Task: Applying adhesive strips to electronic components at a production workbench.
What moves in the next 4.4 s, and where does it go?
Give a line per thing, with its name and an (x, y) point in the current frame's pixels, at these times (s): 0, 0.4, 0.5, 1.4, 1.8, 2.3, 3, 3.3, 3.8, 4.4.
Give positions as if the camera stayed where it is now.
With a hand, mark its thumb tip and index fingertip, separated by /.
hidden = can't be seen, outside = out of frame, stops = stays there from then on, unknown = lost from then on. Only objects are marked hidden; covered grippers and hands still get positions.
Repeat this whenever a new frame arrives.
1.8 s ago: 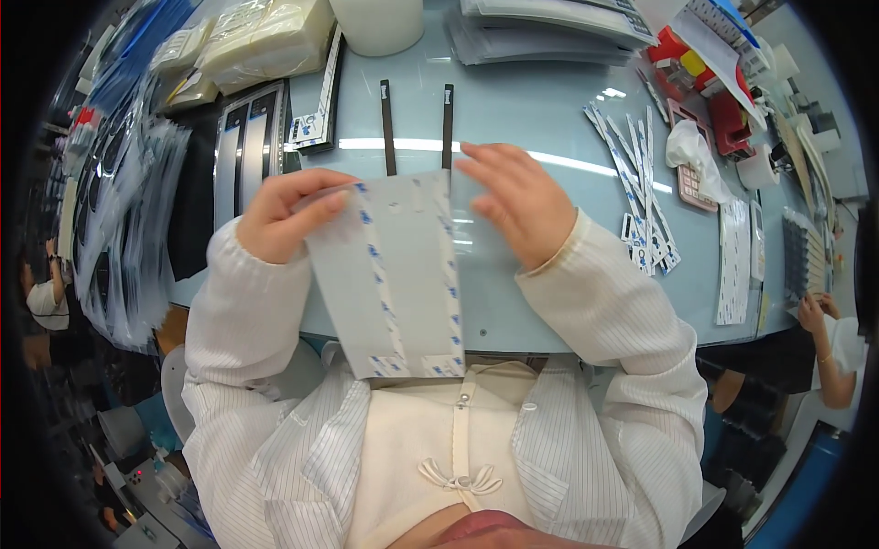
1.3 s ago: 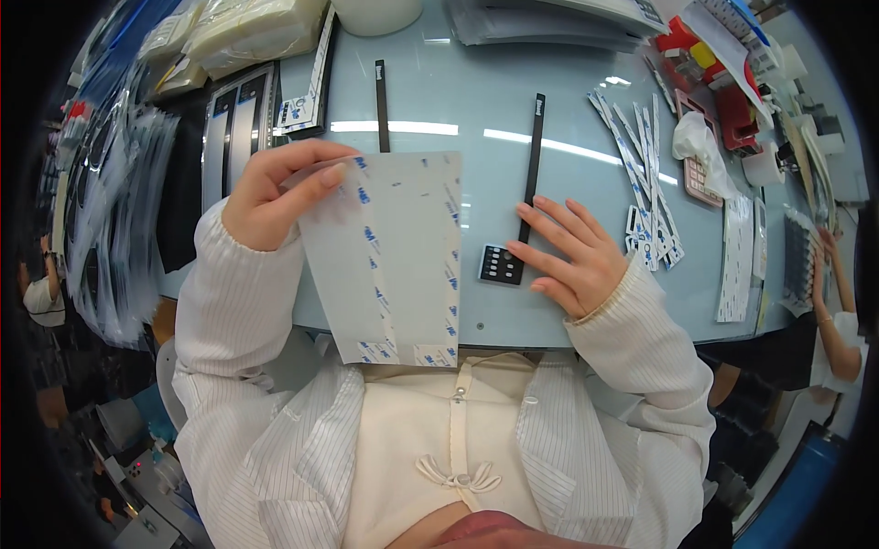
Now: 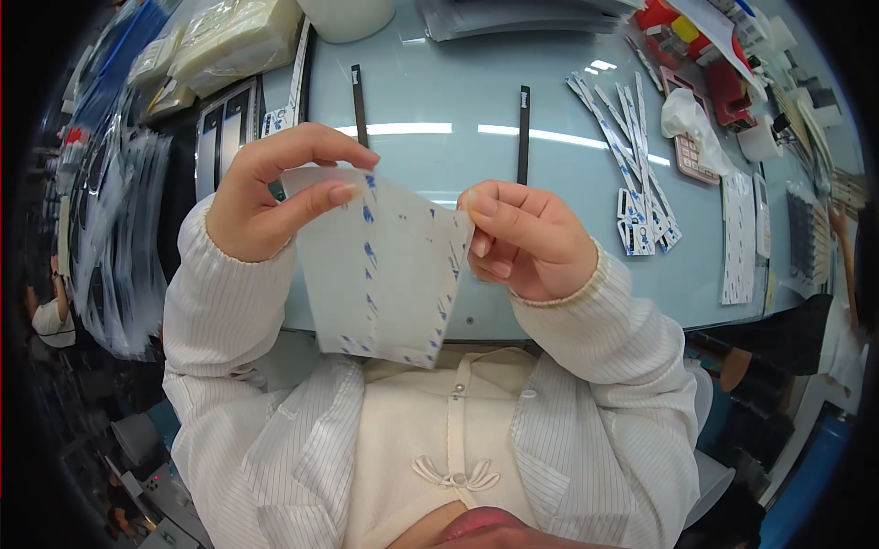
translucent release liner sheet: (383, 272) (397, 319) (396, 320) (386, 188) (365, 193) (365, 193) (382, 148) (383, 138) (376, 139) (378, 145)
white 3M adhesive strip: (450, 291) (438, 329) (434, 330) (390, 219) (384, 191) (399, 177) (421, 189) (394, 232) (436, 176) (434, 180)
white 3M adhesive strip: (369, 272) (388, 319) (387, 321) (365, 203) (349, 198) (349, 198) (381, 126) (382, 127) (373, 124) (373, 130)
left hand: (344, 187)/(364, 167) (387, 285)/(394, 236) (382, 281)/(388, 244) (336, 168)/(327, 147) (356, 113)/(336, 52) (360, 143)/(282, 17) (430, 272)/(431, 169) (433, 273)/(439, 166) (434, 259)/(433, 165) (434, 259)/(430, 176)
right hand: (473, 195)/(458, 223) (424, 219)/(404, 253) (419, 219)/(396, 252) (482, 60)/(467, 75) (426, 185)/(429, 156) (419, 158)/(422, 150) (431, 170)/(434, 165) (419, 221)/(418, 214) (450, 216)/(442, 143) (448, 200)/(436, 146)

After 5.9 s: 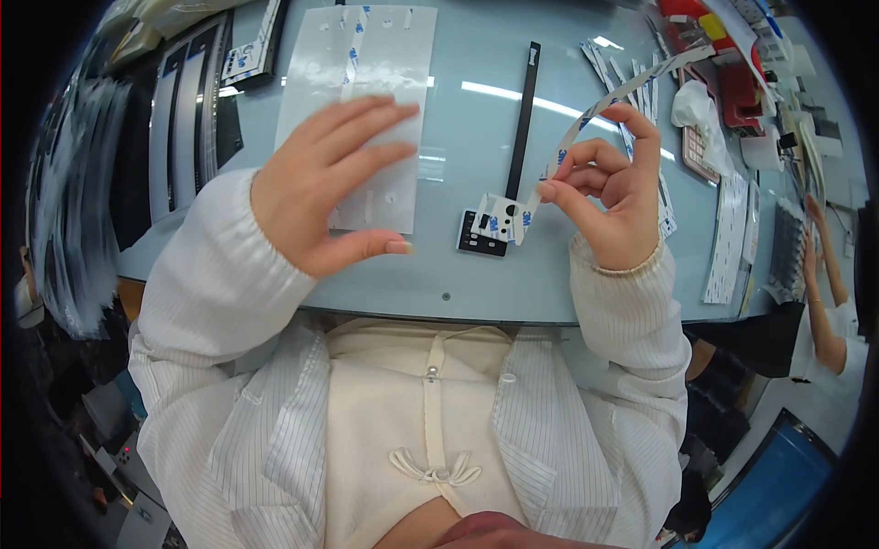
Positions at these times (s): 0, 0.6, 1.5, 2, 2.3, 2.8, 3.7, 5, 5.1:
white 3M adhesive strip: (577, 126) (558, 136) (548, 142) (547, 142) (546, 142) (543, 142) (535, 143) (535, 151) (535, 152)
left hand: (392, 248)/(408, 145) (417, 305)/(422, 284) (408, 300)/(414, 288) stops
right hand: (546, 194)/(595, 109) (525, 212)/(569, 118) (525, 211)/(567, 116) (524, 210)/(568, 115) (524, 210)/(566, 115) (522, 209)/(564, 116) (519, 209)/(560, 117) (516, 219)/(554, 134) (515, 220)/(552, 136)

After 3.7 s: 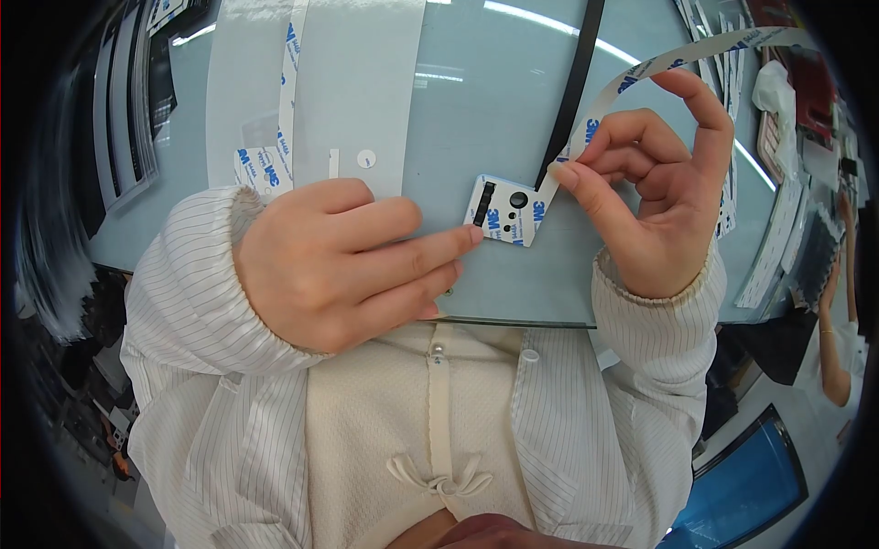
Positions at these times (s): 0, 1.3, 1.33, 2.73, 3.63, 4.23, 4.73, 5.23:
white 3M adhesive strip: (611, 92) (605, 101) (605, 103) (570, 129) (562, 134) stops
left hand: (410, 288)/(427, 255) (433, 321)/(484, 268) (434, 322)/(482, 270) (436, 334)/(469, 301) (429, 335)/(470, 304) (425, 332)/(467, 302) (428, 329)/(467, 297) (433, 329)/(468, 296)
right hand: (570, 175)/(649, 64) (563, 185)/(636, 84) (561, 186)/(632, 86) (558, 166)/(597, 121) (586, 114)/(596, 102) (591, 72)/(600, 61) (593, 49)/(603, 40) (642, 53)/(625, 21)

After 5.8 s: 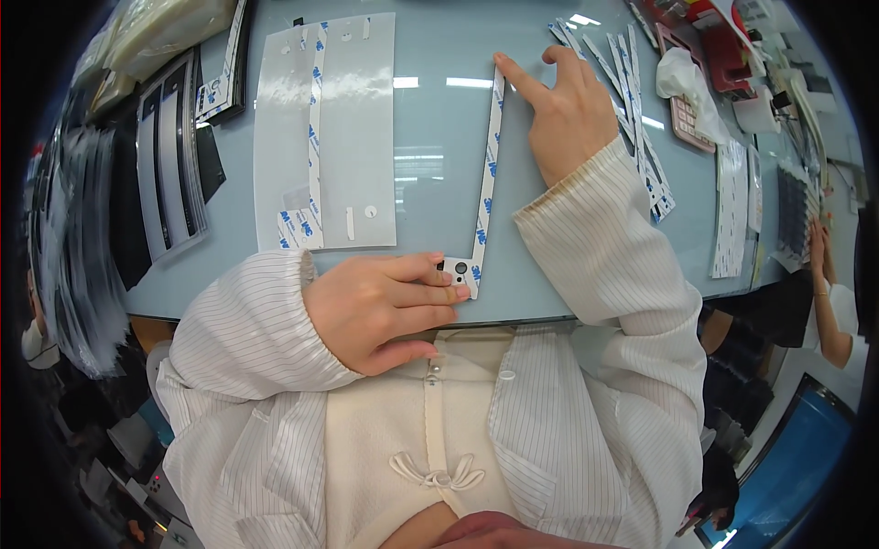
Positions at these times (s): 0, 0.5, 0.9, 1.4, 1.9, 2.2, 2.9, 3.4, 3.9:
translucent release liner sheet: (325, 130) (325, 130) (325, 130) (325, 130) (325, 130) (329, 140) (119, 139) (234, 76) (325, 129)
black keypad overlay with long tail: hidden (489, 181) (492, 198) (672, 123) hidden hidden hidden hidden hidden
black keypad overlay with long tail: (298, 22) (298, 22) (298, 22) (298, 22) (305, 49) (310, 68) (325, 117) (488, 151) (467, 109)
white 3M adhesive strip: (489, 176) (491, 172) (493, 189) (672, 120) hidden hidden hidden hidden hidden
white 3M adhesive strip: (313, 140) (313, 140) (313, 140) (313, 140) (313, 140) (324, 149) (112, 151) (219, 93) (315, 142)
left hand: (426, 351)/(448, 317) (435, 359)/(461, 318) (335, 255)/(341, 194) (327, 263)/(331, 193) (324, 199)/(284, 127) (316, 162)/(269, 104) (151, 194)/(122, 161) (217, 174)/(196, 111) (273, 212)/(257, 148)
right hand: (551, 96)/(502, 61) (498, 307)/(475, 257) (462, 326)/(448, 297) (637, 229)/(646, 219) (498, 218)/(504, 147) (442, 202)/(438, 132) (384, 208)/(349, 152) (501, 258)/(494, 196) (503, 268)/(498, 163)

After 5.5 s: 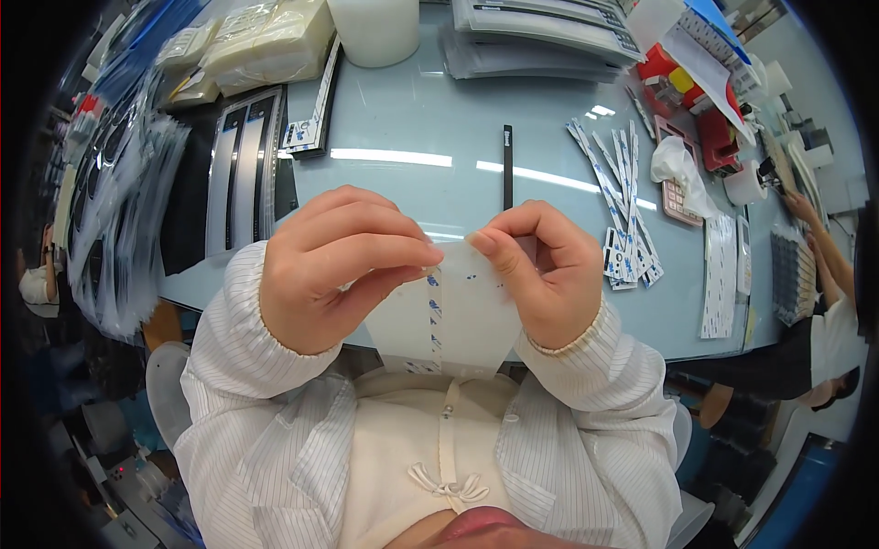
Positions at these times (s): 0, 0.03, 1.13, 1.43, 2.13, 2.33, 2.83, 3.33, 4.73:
translucent release liner sheet: (446, 309) (447, 309) (429, 338) (437, 346) (443, 349) (449, 358) (450, 331) (435, 307) (411, 217)
white 3M adhesive strip: (434, 313) (434, 313) (415, 342) (405, 345) (438, 349) (430, 362) (428, 342) (418, 321) (374, 244)
left hand: (415, 277)/(430, 253) (417, 276)/(430, 252) (420, 316)/(409, 304) (412, 326)/(405, 319) (413, 336)/(410, 313) (406, 352)/(408, 335) (414, 334)/(399, 289) (399, 296)/(403, 263) (350, 204)/(354, 185)
right hand: (477, 241)/(483, 238) (478, 240)/(484, 236) (454, 306)/(487, 286) (445, 377)/(468, 275) (461, 336)/(468, 322) (448, 337)/(453, 328) (448, 300)/(453, 297) (456, 256)/(457, 257) (413, 218)/(415, 198)

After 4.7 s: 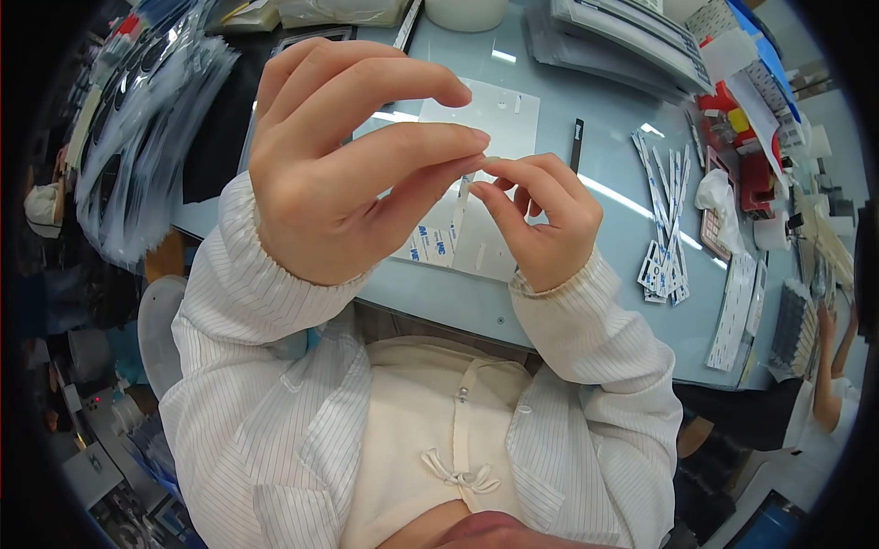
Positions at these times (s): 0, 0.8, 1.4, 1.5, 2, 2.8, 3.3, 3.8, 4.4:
translucent release liner sheet: (481, 185) (466, 174) (472, 167) (471, 170) (470, 167) (475, 163) (471, 151) stops
white 3M adhesive strip: (460, 203) (486, 164) (515, 174) (500, 164) (497, 161) (544, 146) (628, 194) (602, 190) (592, 203)
left hand: (439, 155)/(462, 134) (444, 174)/(413, 98) (445, 188)/(451, 123) (450, 189)/(453, 125) (452, 185)/(452, 125) (445, 185)/(450, 122) (387, 173)/(392, 125) (479, 339)/(512, 311) (466, 319)/(482, 307)
right hand: (481, 187)/(490, 166) (501, 168)/(513, 158) (515, 189)/(536, 179) (506, 186)/(530, 162) (480, 218)/(529, 142) (508, 209)/(584, 143) (598, 247)/(653, 192) (577, 247)/(620, 187) (564, 263)/(609, 198)

